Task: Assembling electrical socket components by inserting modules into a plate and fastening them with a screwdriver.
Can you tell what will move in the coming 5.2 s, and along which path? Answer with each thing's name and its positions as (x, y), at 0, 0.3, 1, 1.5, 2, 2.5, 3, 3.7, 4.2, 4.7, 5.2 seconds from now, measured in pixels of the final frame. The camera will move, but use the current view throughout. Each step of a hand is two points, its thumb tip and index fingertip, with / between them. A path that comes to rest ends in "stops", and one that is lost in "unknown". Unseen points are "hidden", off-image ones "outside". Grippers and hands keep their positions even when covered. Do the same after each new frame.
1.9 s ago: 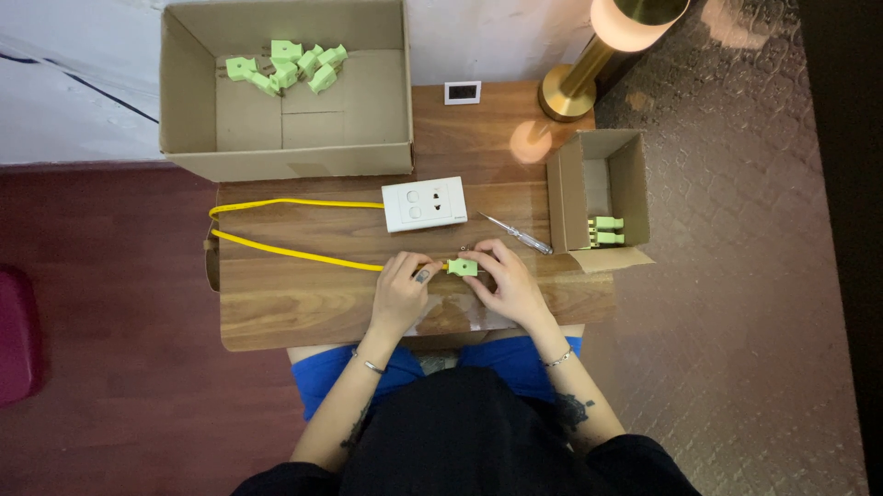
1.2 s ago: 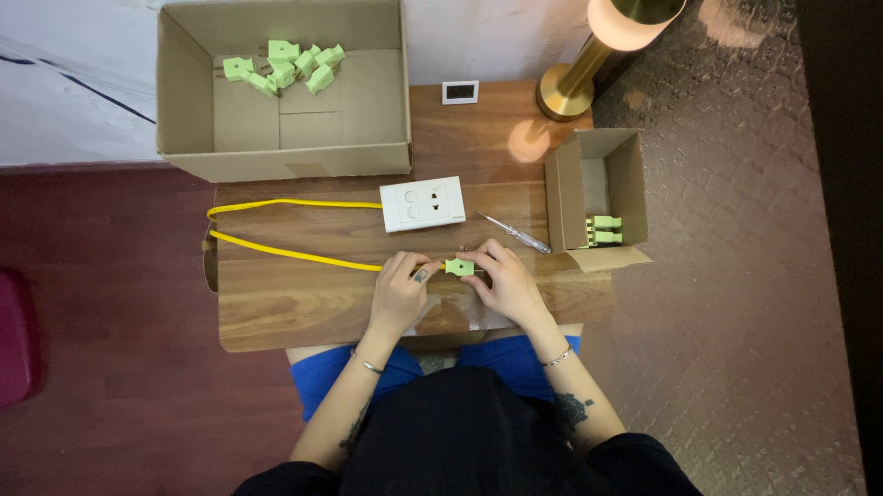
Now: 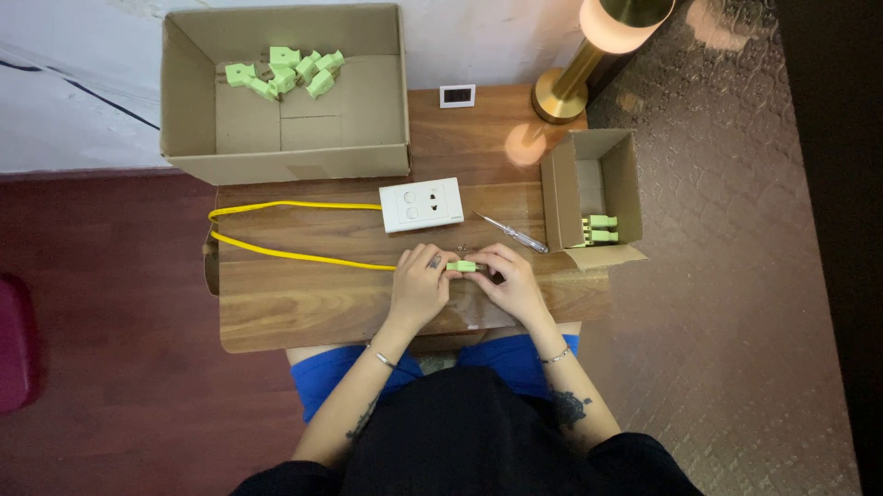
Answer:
left hand: (464, 273)/(454, 264) (465, 271)/(458, 270) (457, 272)/(464, 271) (457, 250)/(455, 250) (458, 250)/(454, 247) (461, 267)/(457, 261) (463, 272)/(463, 265) stops

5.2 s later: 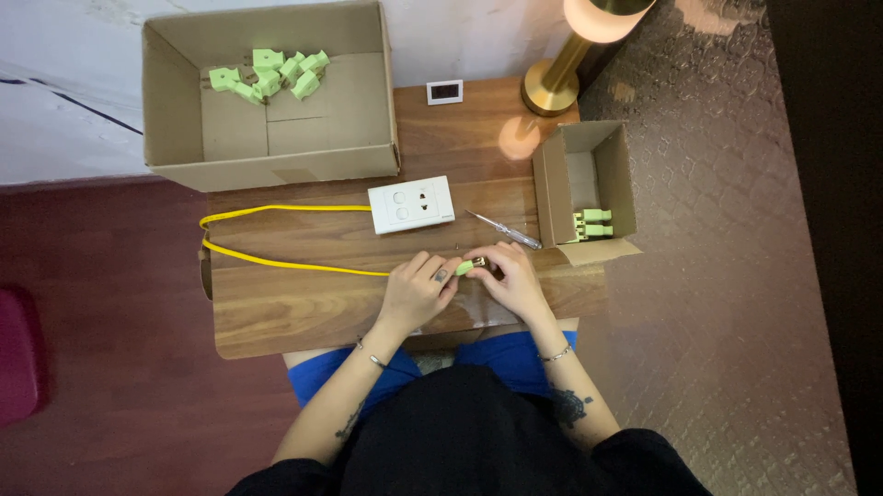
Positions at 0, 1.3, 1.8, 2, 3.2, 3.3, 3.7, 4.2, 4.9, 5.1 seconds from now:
light green two-pin plug: (466, 267) (446, 233) stops
clear-handled tester screwdriver: (506, 230) (506, 230) (506, 230) (506, 230) (507, 230) (506, 234) (507, 255) (489, 265) stops
left hand: (453, 276)/(455, 266) (445, 243)/(443, 233) stops
right hand: (464, 275)/(468, 255) (459, 251)/(466, 245) (468, 244)/(469, 244) (462, 248)/(466, 248) (513, 248)/(518, 232) (513, 252)/(517, 239) (507, 265)/(512, 258) (503, 281)/(496, 270) stops

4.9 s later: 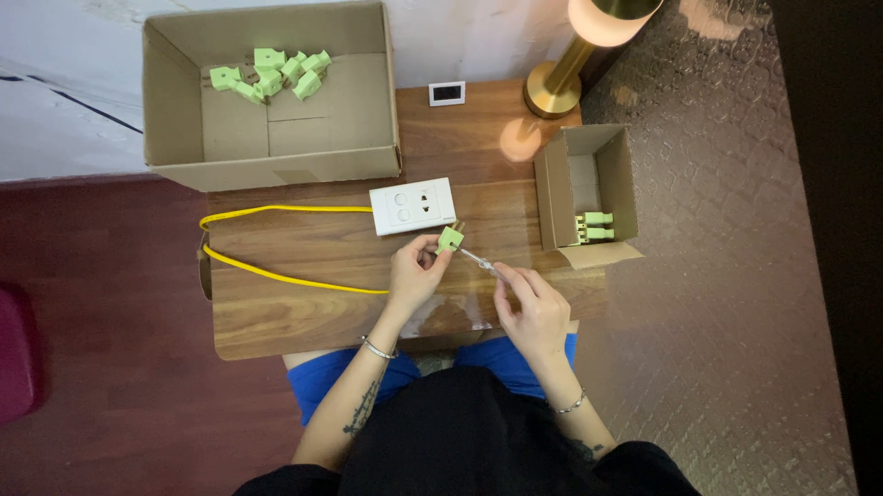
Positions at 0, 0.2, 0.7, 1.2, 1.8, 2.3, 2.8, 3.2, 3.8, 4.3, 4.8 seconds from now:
right hand: (505, 283)/(495, 271) (504, 283)/(494, 273) (486, 282)/(492, 273) (495, 269)/(496, 249) (497, 278)/(491, 246) (493, 269)/(493, 246) (492, 270)/(489, 246) (489, 265)/(493, 250) (494, 267)/(498, 260) (486, 270)/(498, 252) (492, 268)/(500, 251)

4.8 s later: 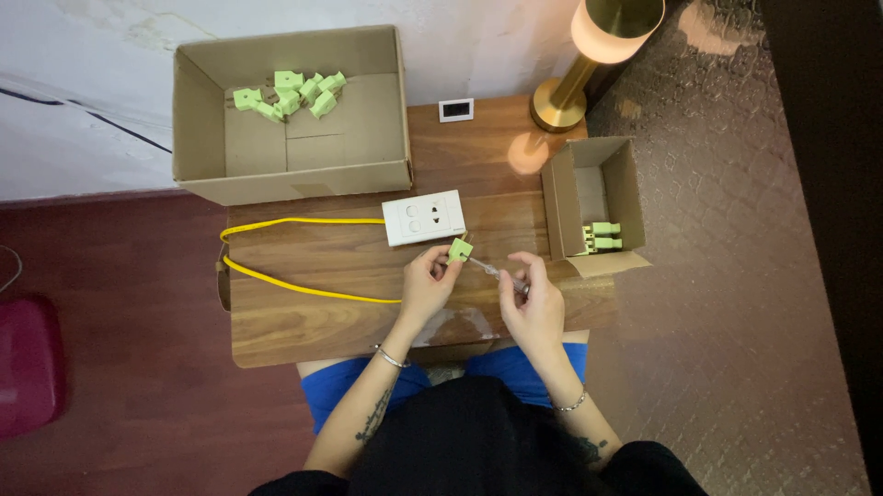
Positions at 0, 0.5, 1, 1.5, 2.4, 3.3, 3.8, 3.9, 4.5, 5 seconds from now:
right hand: (502, 277)/(509, 260) (494, 284)/(502, 272) (502, 287)/(501, 278) (501, 285)/(505, 279) (500, 285)/(498, 282) (502, 280)/(502, 264) (494, 277)/(498, 277) (493, 276)/(499, 281) (501, 281)/(507, 268) (499, 278)/(503, 274)

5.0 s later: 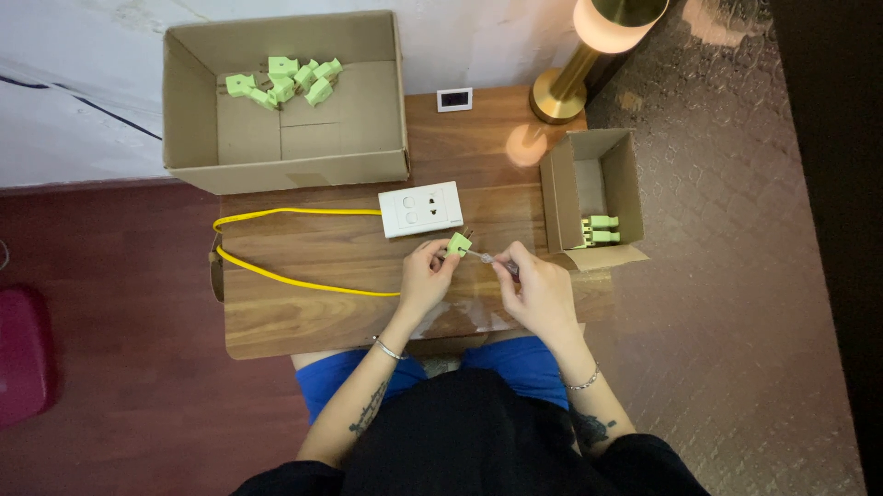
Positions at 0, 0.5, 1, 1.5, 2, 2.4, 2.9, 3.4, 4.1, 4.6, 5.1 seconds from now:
light green two-pin plug: (458, 245) (460, 245) (460, 245) (460, 245) (462, 246) (467, 246) (448, 205) (436, 202) stops
yellow cable: (268, 273) (267, 273) (267, 273) (267, 274) (266, 274) (266, 271) (267, 251) (267, 247) (267, 241) stops
clear-handled tester screwdriver: (495, 262) (496, 260) (497, 265) (526, 261) (507, 239) stops
left hand: (454, 257)/(455, 244) (455, 257)/(455, 245) (455, 256)/(455, 245) (456, 257)/(456, 246) (457, 258)/(457, 246) (460, 261)/(459, 250) (442, 258)/(452, 252) (419, 223)/(399, 202) (430, 237)/(412, 221) unknown
right hand: (496, 271)/(501, 267) (496, 265)/(503, 266) (497, 268)/(504, 270) (533, 264)/(533, 264) (503, 253)/(516, 257) (469, 261)/(458, 249) (444, 211)/(441, 199) (425, 211)/(429, 193) (424, 210)/(437, 196) stops

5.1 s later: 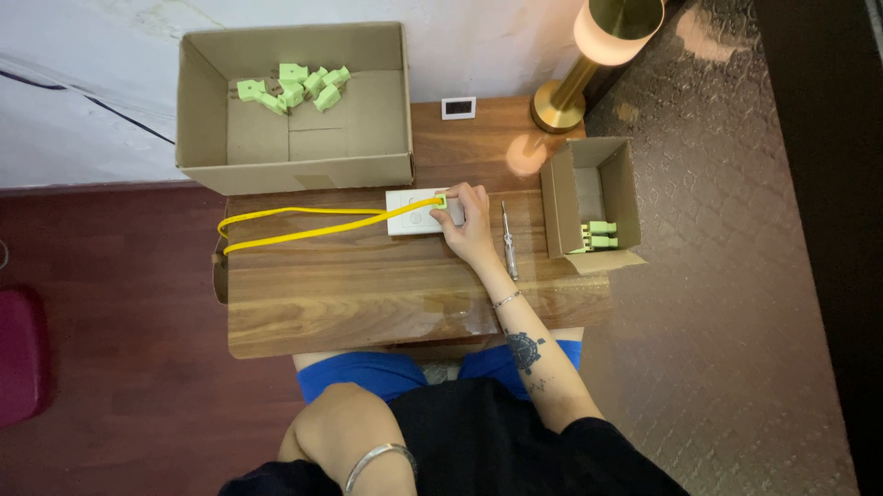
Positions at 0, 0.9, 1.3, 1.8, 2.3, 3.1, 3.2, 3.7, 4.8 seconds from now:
left hand: (403, 488)/(407, 465) (596, 349)/(600, 338) (455, 294)/(461, 287) (432, 233)/(411, 206) (430, 228)/(411, 205) (410, 219)/(389, 193) (408, 214)/(376, 189) (410, 213)/(379, 188) (425, 219)/(405, 191)

